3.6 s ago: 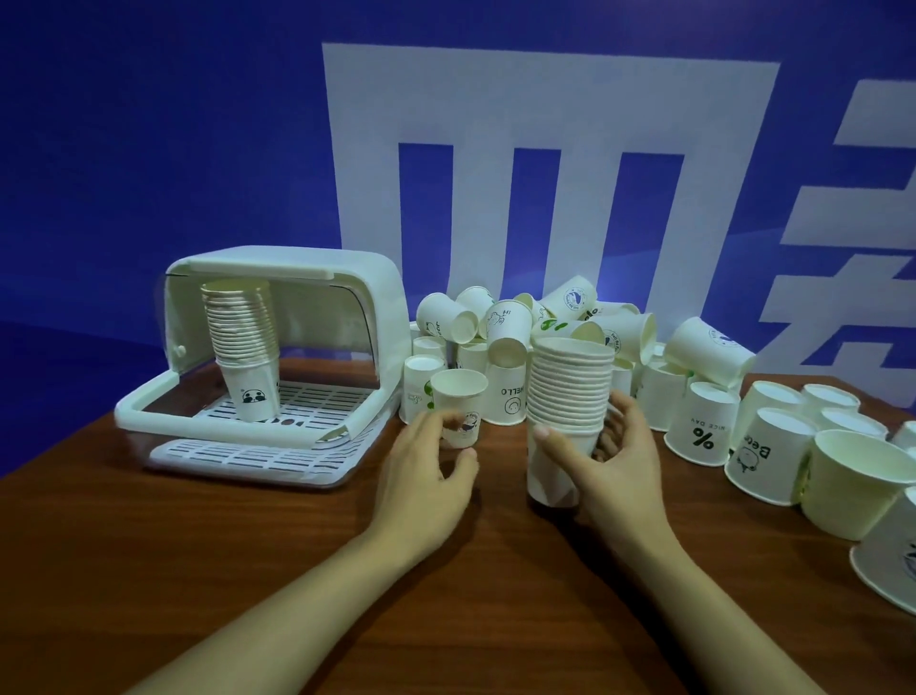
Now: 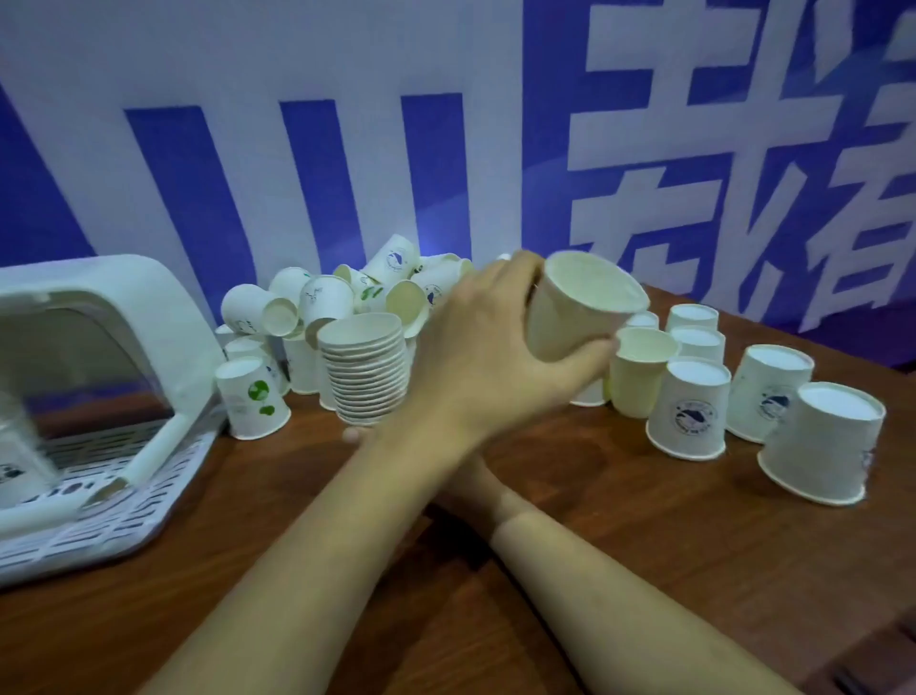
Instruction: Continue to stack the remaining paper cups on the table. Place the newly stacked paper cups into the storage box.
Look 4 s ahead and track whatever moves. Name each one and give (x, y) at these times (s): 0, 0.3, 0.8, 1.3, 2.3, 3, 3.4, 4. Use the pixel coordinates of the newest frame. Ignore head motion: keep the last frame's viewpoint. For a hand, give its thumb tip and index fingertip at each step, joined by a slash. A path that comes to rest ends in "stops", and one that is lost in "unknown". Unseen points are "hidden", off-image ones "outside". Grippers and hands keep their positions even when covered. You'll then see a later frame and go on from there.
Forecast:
tall stack of paper cups: (366, 384) (372, 398) (375, 398) (372, 394) (210, 411) (45, 409) (65, 408) (71, 403)
paper cup with blue logo: (580, 308) (292, 256) (317, 269) (360, 315) hidden hidden hidden hidden
left hand: (623, 344)/(561, 296) (319, 242)/(256, 213) (325, 259)/(272, 242) (375, 278)/(362, 253) (271, 434)/(213, 385) (76, 394)/(31, 406) (116, 421)/(25, 401) (116, 426)/(72, 415)
right hand: (357, 449)/(386, 391) (353, 440)/(385, 377) (348, 436)/(384, 367) (344, 434)/(382, 370) (294, 554)/(318, 421) (305, 545)/(306, 468) (313, 534)/(311, 470) (310, 538)/(309, 473)

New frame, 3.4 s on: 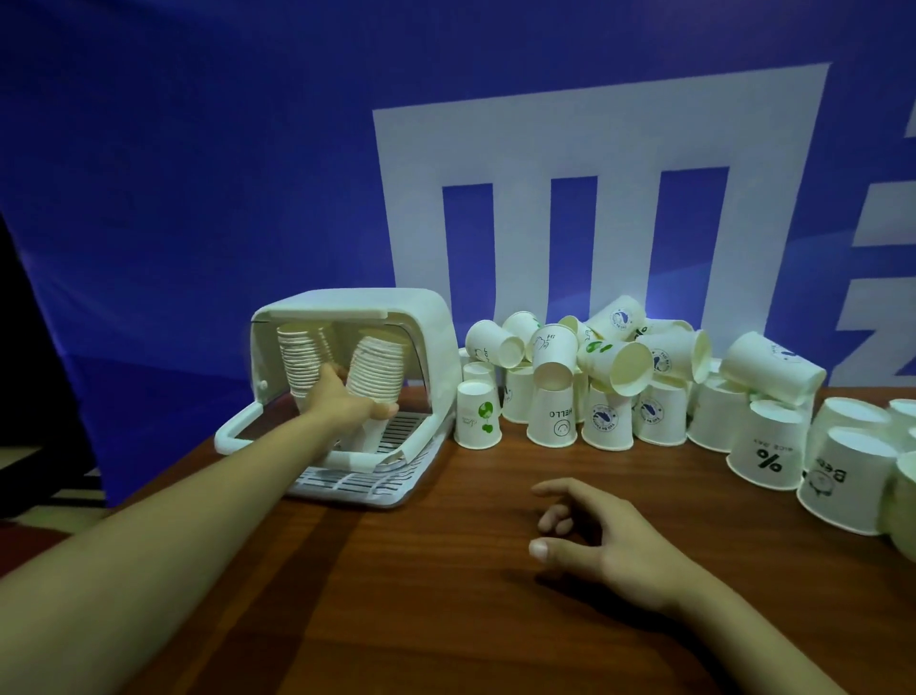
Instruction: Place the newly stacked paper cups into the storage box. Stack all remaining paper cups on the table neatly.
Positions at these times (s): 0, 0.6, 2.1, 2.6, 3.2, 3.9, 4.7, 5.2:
paper cup with green clover print: (478, 414) (478, 414) (485, 413) (533, 482) (542, 482) (551, 487) (572, 453) (603, 457)
left hand: (396, 408)/(349, 379) (392, 411)/(367, 395) (486, 403)/(491, 393) (558, 503)/(520, 440) (570, 520)/(533, 466) (584, 527)/(547, 468) (590, 486)/(576, 447) (575, 330)/(514, 340)
right hand: (532, 551)/(532, 494) (533, 553)/(530, 496) (530, 542)/(533, 509) (564, 482)/(584, 441) (561, 489)/(572, 452) (596, 400)/(660, 404) (568, 468)/(619, 427) (575, 463)/(610, 433)

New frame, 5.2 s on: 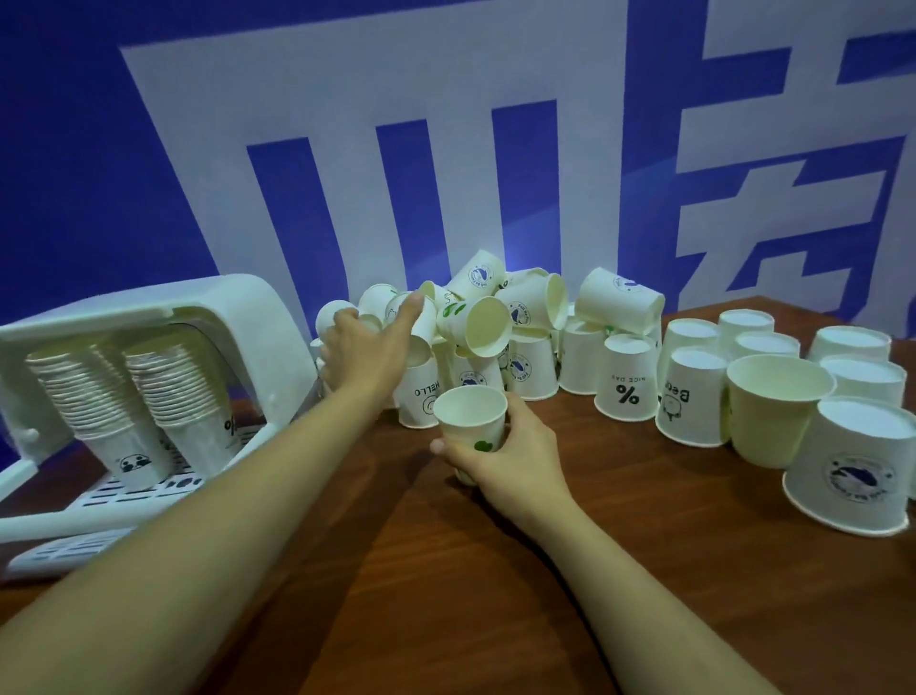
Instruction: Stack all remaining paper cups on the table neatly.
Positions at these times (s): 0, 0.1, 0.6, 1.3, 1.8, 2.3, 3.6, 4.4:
paper cup with green clover print: (471, 428) (473, 431) (468, 430) (446, 451) (451, 450) (436, 451) (444, 451) (445, 456)
white paper cup with small lettering: (412, 325) (417, 324) (400, 307) (437, 407) (446, 414) (444, 413) (449, 407) hidden
HELLO paper cup: (419, 394) (419, 394) (419, 394) (419, 394) (419, 394) (419, 394) (384, 413) (423, 371)
left hand: (418, 294)/(363, 317) (434, 294)/(363, 305) (427, 320)/(409, 328) (444, 414)/(413, 371) (452, 428)/(430, 393) (422, 422)/(400, 351) (385, 444)/(373, 387) (440, 403)/(393, 330)
right hand: (434, 444)/(471, 401) (435, 442)/(472, 398) (432, 444)/(461, 406) (420, 461)/(429, 415) (426, 462)/(438, 410) (399, 465)/(427, 416) (406, 451)/(435, 402) (409, 453)/(437, 408)

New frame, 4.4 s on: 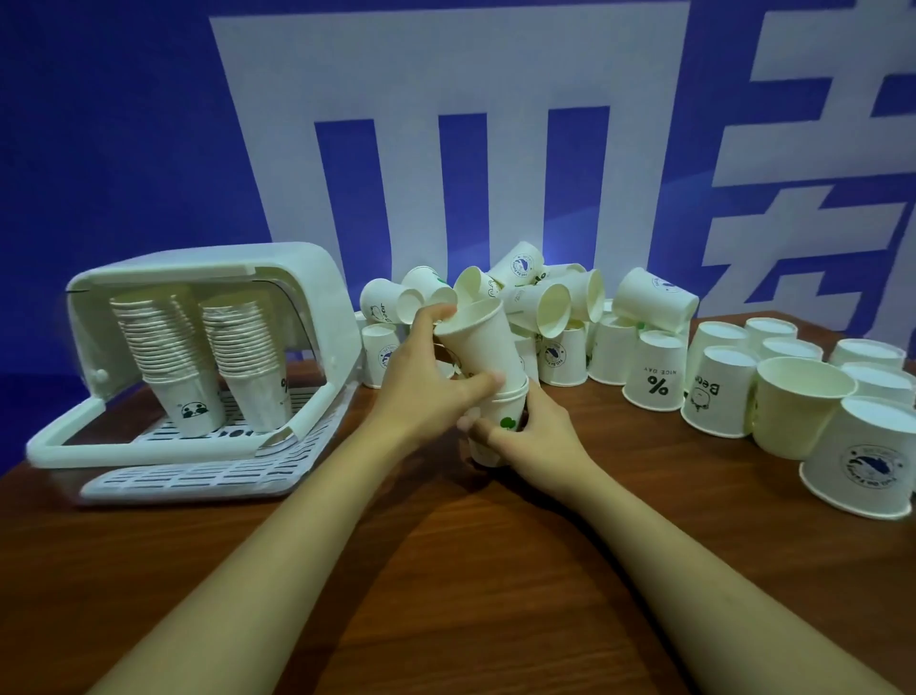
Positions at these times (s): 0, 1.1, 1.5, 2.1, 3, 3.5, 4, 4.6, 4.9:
paper cup with green clover print: (495, 424) (507, 415) (507, 412) (511, 413) (505, 415) (513, 408) (595, 426) (751, 468) (740, 462)
HELLO paper cup: (482, 345) (511, 376) (508, 370) (514, 369) hidden hidden hidden hidden hidden
paper cup with blue logo: (524, 353) (524, 353) (505, 361) (476, 374) (459, 313) (515, 366) (596, 388) hidden hidden
left hand: (498, 374)/(455, 306) (465, 389)/(478, 356) unknown
right hand: (464, 419)/(488, 381) (476, 407)/(499, 376) (478, 403)/(497, 375) (481, 403)/(495, 383) (479, 416)/(495, 394) (479, 416)/(506, 385) (590, 448)/(597, 403) (868, 487)/outside (807, 469)/(874, 421)

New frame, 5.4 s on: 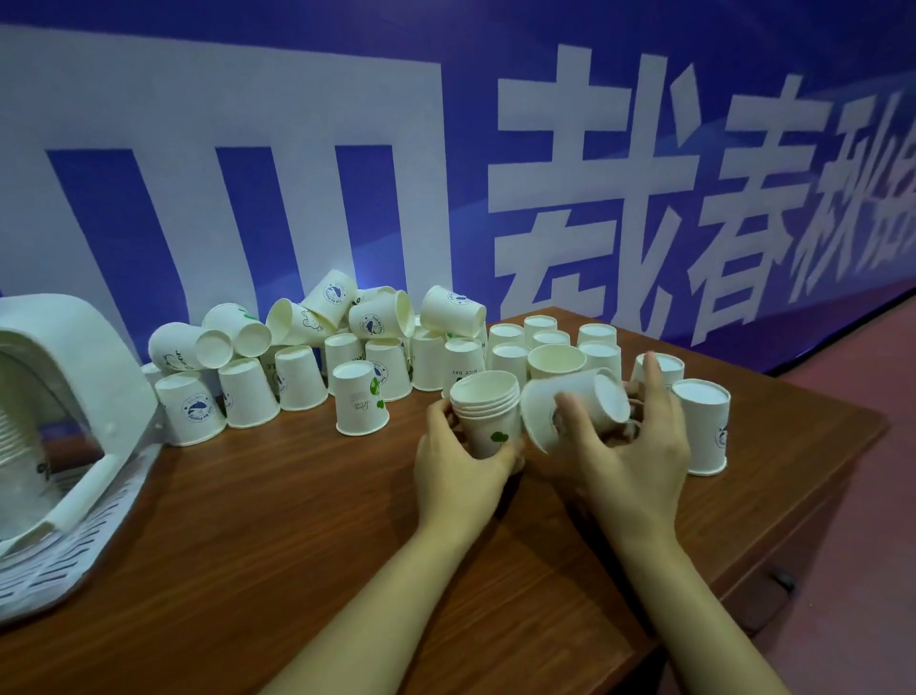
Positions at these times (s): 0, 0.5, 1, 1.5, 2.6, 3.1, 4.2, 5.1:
paper cup with green clover print: (488, 424) (540, 443) (552, 458) (538, 445) (522, 440) (530, 443) (549, 462) (504, 428)
paper cup with blue logo: (572, 410) (580, 366) (556, 383) (540, 397) (525, 396) (533, 398) hidden hidden
paper cup with blue logo: (701, 426) (701, 426) (701, 426) (701, 426) (618, 414) (646, 381) (553, 384) (506, 387)
left hand: (520, 440)/(460, 396) (565, 482)/(538, 428) (579, 480)/(544, 428) (566, 469)/(522, 421) (547, 461)/(508, 430) (557, 466)/(518, 427) (581, 479)/(548, 433) (525, 444)/(488, 432)
right hand: (564, 398)/(635, 356) (547, 395)/(602, 352) (543, 401)/(576, 365) (581, 397)/(562, 367) (595, 417)/(646, 399) (602, 394)/(678, 386) (585, 396)/(572, 370) (536, 393)/(575, 352)

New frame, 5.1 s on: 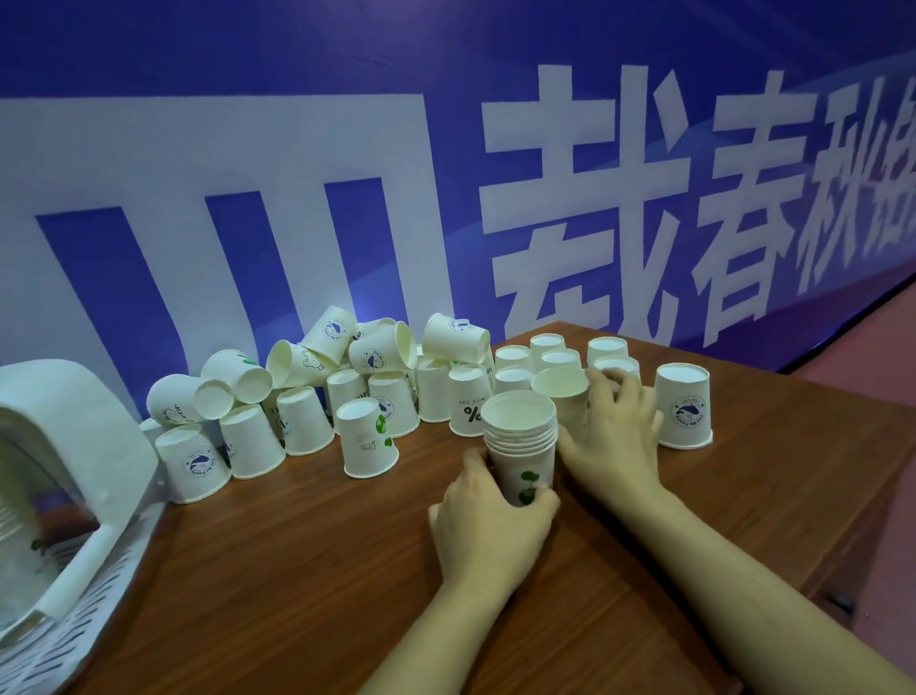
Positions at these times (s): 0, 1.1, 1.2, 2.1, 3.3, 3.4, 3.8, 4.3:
paper cup with green clover print: (521, 461) (535, 474) (535, 468) (529, 460) (537, 460) (538, 460) (537, 459) (551, 470)
pale yellow paper cup: (563, 397) (545, 383) (550, 381) (523, 405) (534, 405) (534, 403) (533, 404) hidden
paper cup with blue logo: (683, 406) (683, 406) (683, 406) (683, 406) (622, 354) (604, 358) (596, 359) (552, 359)
left hand: (545, 478)/(503, 467) (576, 491)/(534, 450) (573, 483)/(525, 447) (561, 479)/(521, 461) (566, 473)/(523, 465) (567, 472)/(524, 465) (567, 471)/(526, 461) (575, 476)/(535, 468)
right hand: (551, 419)/(588, 371) (538, 411)/(570, 352) (536, 410)/(573, 348) (561, 395)/(538, 365) (596, 379)/(663, 359) (594, 372)/(636, 350) (574, 386)/(608, 352) (553, 384)/(552, 359)

